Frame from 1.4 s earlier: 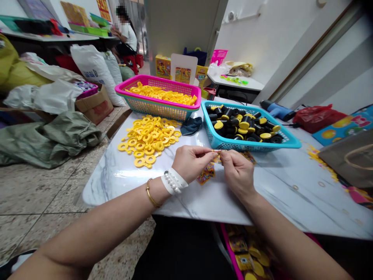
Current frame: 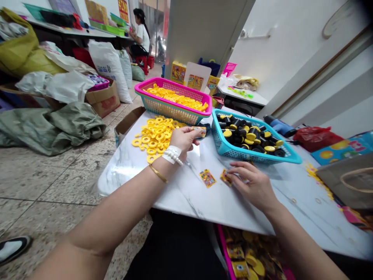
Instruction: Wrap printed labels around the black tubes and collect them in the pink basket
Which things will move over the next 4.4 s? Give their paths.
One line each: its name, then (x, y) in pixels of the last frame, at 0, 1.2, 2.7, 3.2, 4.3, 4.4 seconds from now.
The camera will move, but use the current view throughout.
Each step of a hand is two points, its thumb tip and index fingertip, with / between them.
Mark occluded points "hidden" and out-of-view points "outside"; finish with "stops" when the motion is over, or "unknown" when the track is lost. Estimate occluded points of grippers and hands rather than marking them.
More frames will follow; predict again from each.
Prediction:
yellow printed label: (198, 131) (208, 146) (221, 144) (223, 149) (215, 150) (212, 151)
black tube with yellow cap: hidden (234, 135) (235, 148) (229, 152) (219, 152) (219, 155)
left hand: (204, 132)/(201, 135) (209, 141)/(209, 143) (219, 142)/(218, 147) (227, 151)/(220, 145) (227, 154)/(222, 151) (226, 149)/(220, 151)
right hand: (232, 175)/(229, 175) (233, 139)/(232, 133) (232, 153)/(238, 145) (227, 161)/(233, 148) (220, 160)/(224, 154) (220, 163)/(224, 155)

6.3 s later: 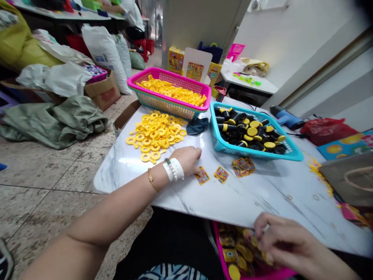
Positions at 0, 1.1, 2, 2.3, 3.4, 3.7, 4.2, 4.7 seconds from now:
yellow printed label: (202, 176) (213, 169) (212, 153) (210, 152) (207, 150) (201, 143) (206, 150) (210, 151)
black tube with yellow cap: hidden hidden hidden hidden (248, 132) (198, 180) (223, 152) (220, 154)
left hand: (206, 172)/(200, 161) (219, 167)/(214, 159) (215, 152)/(212, 157) (214, 146)/(207, 151) (210, 145)/(207, 148) (201, 139)/(199, 140) (206, 144)/(204, 147) (209, 144)/(207, 148)
right hand: (262, 248)/(267, 259) (209, 175)/(208, 176) (214, 156)/(211, 166) (212, 153)/(212, 163) (248, 140)/(248, 118) (202, 185)/(199, 176) (224, 157)/(225, 146) (219, 159)/(226, 152)

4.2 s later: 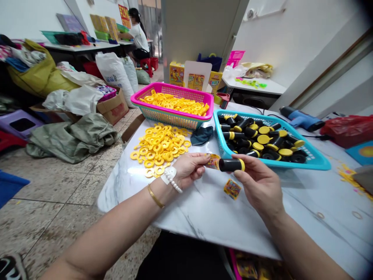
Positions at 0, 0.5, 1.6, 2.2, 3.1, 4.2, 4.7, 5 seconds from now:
yellow printed label: (213, 162) (217, 164) (215, 170) (221, 165) (220, 167) (226, 200) hidden hidden
black tube with yellow cap: (231, 165) (229, 167) (221, 171) (226, 168) (223, 169) (229, 204) hidden hidden
left hand: (212, 156)/(210, 159) (215, 156)/(213, 161) (224, 176)/(219, 169) (227, 170)/(222, 165) (229, 170)/(219, 166) (234, 184)/(231, 190) (234, 179)/(227, 178) (227, 177)/(226, 172)
right hand: (234, 171)/(234, 158) (228, 174)/(235, 165) (226, 181)/(227, 168) (231, 177)/(230, 168) (225, 175)/(223, 169) (244, 216)/(239, 214) (303, 235)/(288, 227) (267, 138)/(255, 133)

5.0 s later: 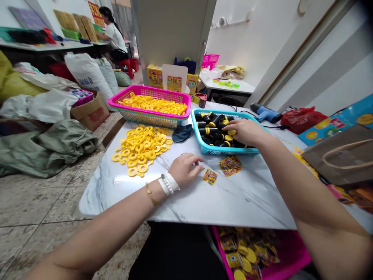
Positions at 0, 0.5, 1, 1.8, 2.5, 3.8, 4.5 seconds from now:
yellow printed label: (210, 177) (207, 167) (199, 168) (195, 170) (201, 152) (188, 151) (191, 152)
black tube with yellow cap: (231, 131) (226, 173) (213, 181) (213, 181) (213, 181) (207, 149) (201, 154)
left hand: (204, 167)/(203, 163) (205, 169)/(205, 169) (202, 175)/(207, 155) (198, 163)/(199, 148) (191, 149)/(191, 161) (187, 148)/(185, 150) (191, 149)/(190, 152)
right hand: (234, 131)/(225, 127) (222, 177)/(217, 166) (203, 170)/(200, 164) (196, 167)/(198, 174) (208, 149)/(211, 163) (207, 154)/(204, 144) (200, 159)/(202, 151)

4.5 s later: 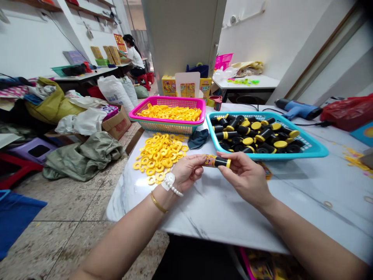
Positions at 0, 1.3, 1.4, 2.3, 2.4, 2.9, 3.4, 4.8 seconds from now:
yellow printed label: (210, 161) (206, 166) (211, 164) (206, 163) (205, 163) (207, 166) (204, 163) (193, 230)
black tube with yellow cap: (221, 162) (212, 167) (215, 165) (211, 165) (210, 165) (210, 168) (209, 166) (196, 230)
left hand: (209, 157)/(208, 159) (218, 168)/(217, 165) (215, 163)/(213, 166) (218, 165)/(215, 165) (217, 163)/(213, 162) (218, 172)/(217, 168) (215, 164)/(210, 166) (189, 209)/(192, 238)
right hand: (220, 168)/(222, 158) (217, 171)/(215, 165) (217, 171)/(216, 162) (214, 171)/(214, 164) (214, 171)/(215, 164) (215, 168)/(214, 169) (212, 172)/(213, 163) (208, 237)/(200, 235)

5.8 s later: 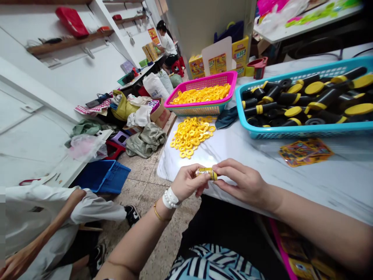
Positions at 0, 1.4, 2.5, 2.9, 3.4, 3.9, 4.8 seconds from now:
yellow printed label: (205, 173) (218, 171) (220, 167) (218, 161) (217, 160) (227, 170) hidden
black tube with yellow cap: (209, 174) (220, 174) (222, 169) (222, 164) (222, 164) (232, 171) hidden
left hand: (212, 175)/(210, 176) (213, 159)/(222, 173) (217, 159)/(223, 170) (221, 155)/(224, 167) (224, 157)/(227, 168) (231, 166)/(234, 181) (280, 148)/(270, 154)
right hand: (219, 182)/(213, 178) (226, 179)/(224, 178) (227, 170)/(225, 170) (227, 164)/(224, 163) (225, 165)/(224, 162) (229, 181)/(231, 172) (298, 151)/(295, 152)

